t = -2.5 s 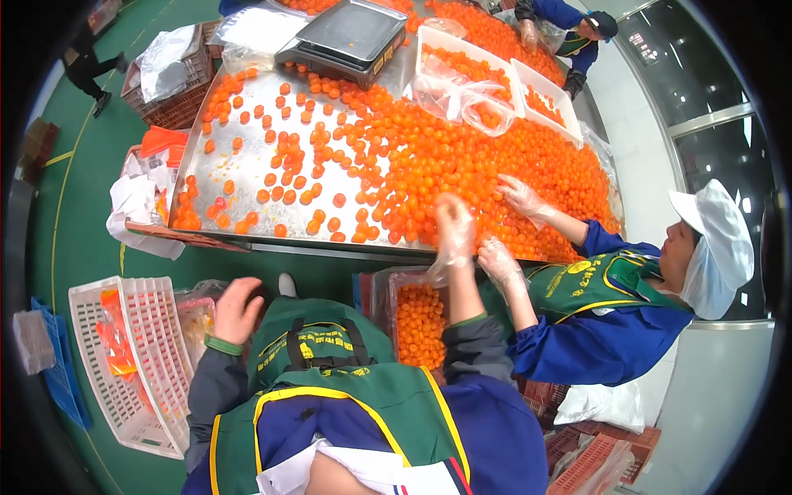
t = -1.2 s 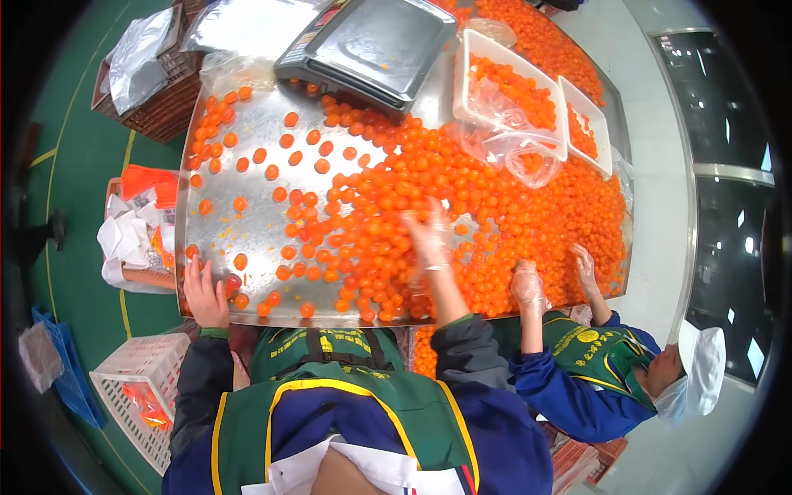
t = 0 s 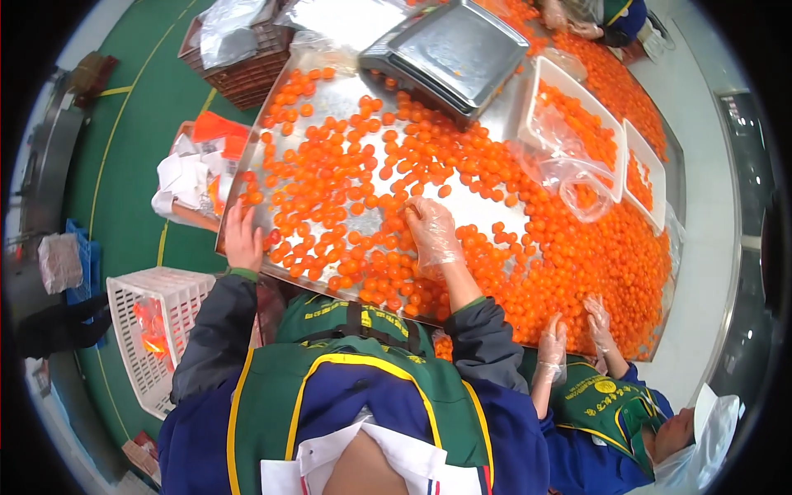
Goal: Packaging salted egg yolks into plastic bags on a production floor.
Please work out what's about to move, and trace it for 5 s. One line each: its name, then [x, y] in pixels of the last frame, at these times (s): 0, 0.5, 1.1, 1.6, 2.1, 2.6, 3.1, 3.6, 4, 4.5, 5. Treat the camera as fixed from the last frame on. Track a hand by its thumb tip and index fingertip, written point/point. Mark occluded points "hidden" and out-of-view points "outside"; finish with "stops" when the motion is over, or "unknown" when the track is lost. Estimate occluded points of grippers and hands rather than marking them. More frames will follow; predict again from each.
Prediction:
pile of salted egg yolks: [353, 210] [369, 214] [348, 204] [369, 204] [369, 204] [369, 204] [361, 203] [354, 206] [360, 193] [365, 183] [365, 180]
right hand: [421, 207]/[421, 202] [510, 178]/[504, 178] [410, 179]/[381, 176] [524, 194]/[528, 191] [588, 223]/[585, 220] [526, 301]/[533, 299] [432, 212]/[446, 203] [358, 288]/[355, 286] [336, 270]/[338, 267] [309, 247]/[313, 245] [300, 211]/[294, 203]

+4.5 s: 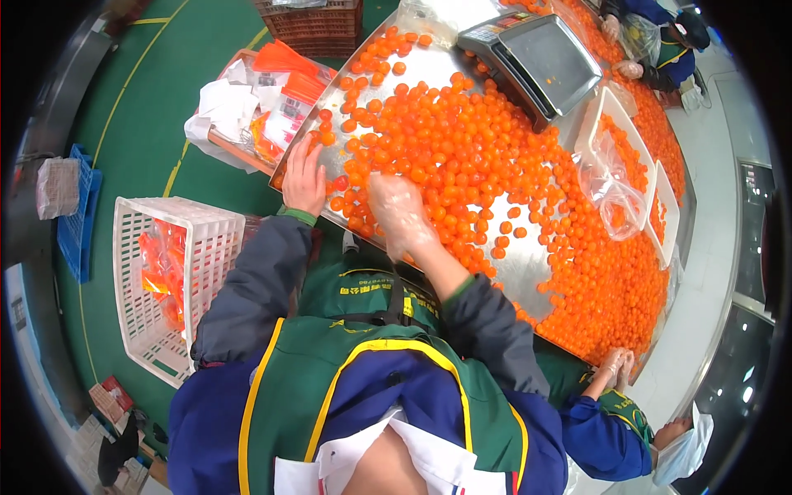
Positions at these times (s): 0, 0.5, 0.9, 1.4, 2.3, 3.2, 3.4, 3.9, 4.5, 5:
pile of salted egg yolks: [433, 155] [437, 151] [437, 167] [437, 167] [417, 149] [419, 155] [415, 152] [407, 149] [412, 149] [412, 156]
left hand: [320, 168]/[320, 147] [321, 168]/[317, 145] [309, 166]/[307, 146] [303, 166]/[303, 146] [313, 168]/[315, 150] [309, 168]/[309, 148] [307, 169]/[308, 149] [305, 170]/[304, 150] [317, 168]/[314, 146] [316, 173]/[312, 152]
right hand: [375, 202]/[377, 202] [381, 162]/[372, 153] [519, 213]/[518, 203] [599, 226]/[594, 219] [380, 197]/[389, 153] [479, 178]/[476, 162] [498, 190]/[495, 178] [508, 186]/[511, 160] [517, 138]/[509, 118] [475, 74]/[472, 68]

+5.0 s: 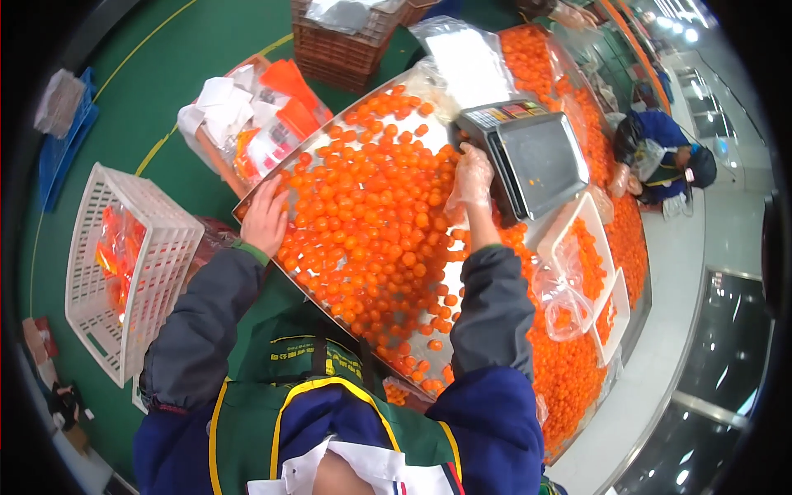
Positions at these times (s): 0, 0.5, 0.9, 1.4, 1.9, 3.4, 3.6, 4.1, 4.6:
left hand: [281, 213]/[282, 191] [286, 213]/[290, 191] [287, 206]/[289, 185] [287, 209]/[290, 189] [275, 204]/[280, 186] [273, 198]/[277, 182] [269, 199]/[273, 182] [274, 193]/[279, 178] [267, 200]/[272, 184]
right hand: [463, 155]/[462, 147] [420, 185]/[422, 170] [327, 191]/[343, 159] [479, 366]/[486, 358] [516, 371]/[523, 375] [464, 288]/[462, 281] [479, 338]/[477, 337] [427, 265]/[424, 268] [477, 288]/[458, 270]

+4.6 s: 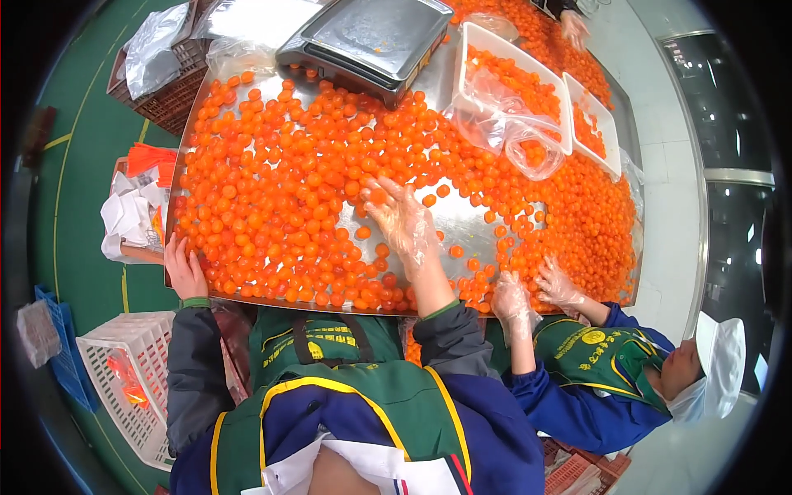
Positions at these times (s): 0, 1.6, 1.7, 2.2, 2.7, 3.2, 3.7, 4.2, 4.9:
pile of salted egg yolks: [285, 192] [281, 198] [284, 194] [272, 195] [285, 195] [285, 195] [274, 193] [263, 193] [257, 197]
right hand: [410, 184]/[381, 182] [353, 146]/[361, 143] [333, 144]/[345, 146] [309, 247]/[312, 244] [466, 178]/[463, 177] [468, 176]/[465, 177] [348, 182]/[337, 176] [370, 252]/[371, 211] [337, 239]/[311, 219]

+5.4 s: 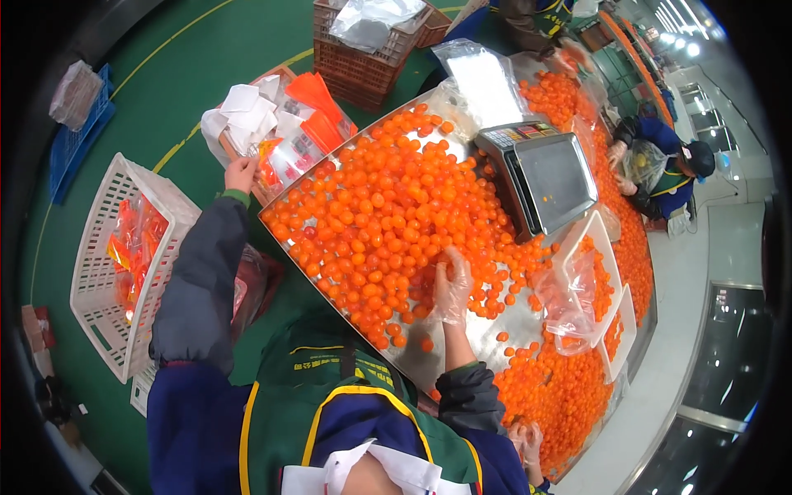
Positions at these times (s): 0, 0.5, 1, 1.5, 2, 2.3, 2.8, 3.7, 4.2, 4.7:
clear plastic bag with orange trim: [285, 157] [293, 158] [287, 141] [285, 142] [276, 133] [270, 132] [233, 254] [232, 251] [250, 278] [265, 277]
left hand: [257, 157]/[258, 159] [294, 152]/[292, 159] [316, 140]/[314, 151] [307, 135]/[302, 144] [261, 118]/[265, 122] [246, 108]/[246, 113] [192, 226]/[197, 215] [202, 233]/[207, 223] [222, 258]/[227, 240] [230, 259]/[239, 244]
right hand: [440, 266]/[448, 251] [376, 329]/[366, 305] [380, 307]/[373, 289] [409, 276]/[412, 257] [465, 320]/[468, 311] [462, 328]/[465, 320] [440, 298]/[448, 289] [451, 320]/[450, 315] [432, 313]/[430, 313] [441, 317]/[436, 303]

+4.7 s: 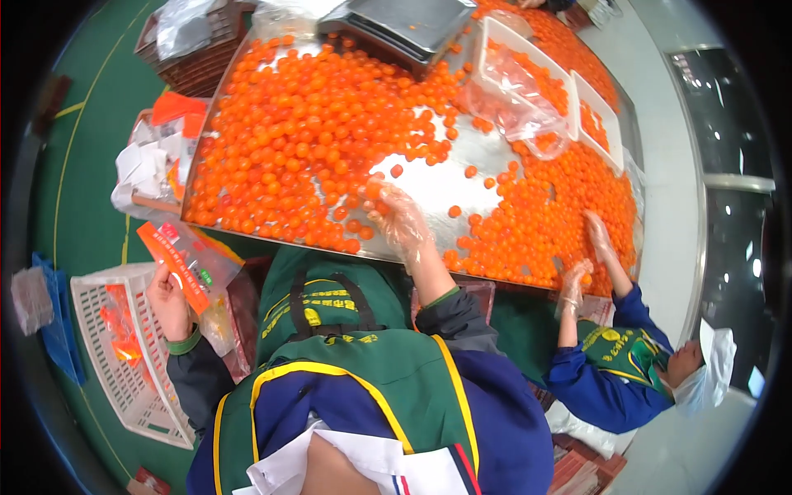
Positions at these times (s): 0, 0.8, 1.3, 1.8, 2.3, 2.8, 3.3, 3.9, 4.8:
clear plastic bag with orange trim: [192, 257] [193, 251] [194, 242] [203, 251] [250, 227] [249, 238] [228, 252] [245, 260] [250, 247]
pile of salted egg yolks: [303, 136] [301, 138] [301, 138] [292, 147] [271, 147] stops
handful of salted egg yolks: hidden hidden hidden hidden [341, 219] [288, 247] [233, 257] [248, 266] hidden
handful of salted egg yolks: hidden hidden hidden hidden hidden hidden [396, 222] [360, 224] [314, 242]
left hand: [180, 273]/[179, 256] [189, 265]/[187, 245] [190, 260]/[189, 239] [204, 268]/[198, 241] [292, 247]/[277, 221] [294, 261]/[282, 218] [236, 279]/[218, 235] [248, 289]/[233, 244] [276, 276]/[266, 230]
right hand: [387, 189]/[375, 181] [503, 171]/[501, 169] [398, 170]/[399, 167] [365, 179]/[363, 169] [387, 169]/[357, 171] [311, 218]/[286, 224] [408, 215]/[405, 207] [360, 231]/[356, 225] [333, 200]/[296, 216]

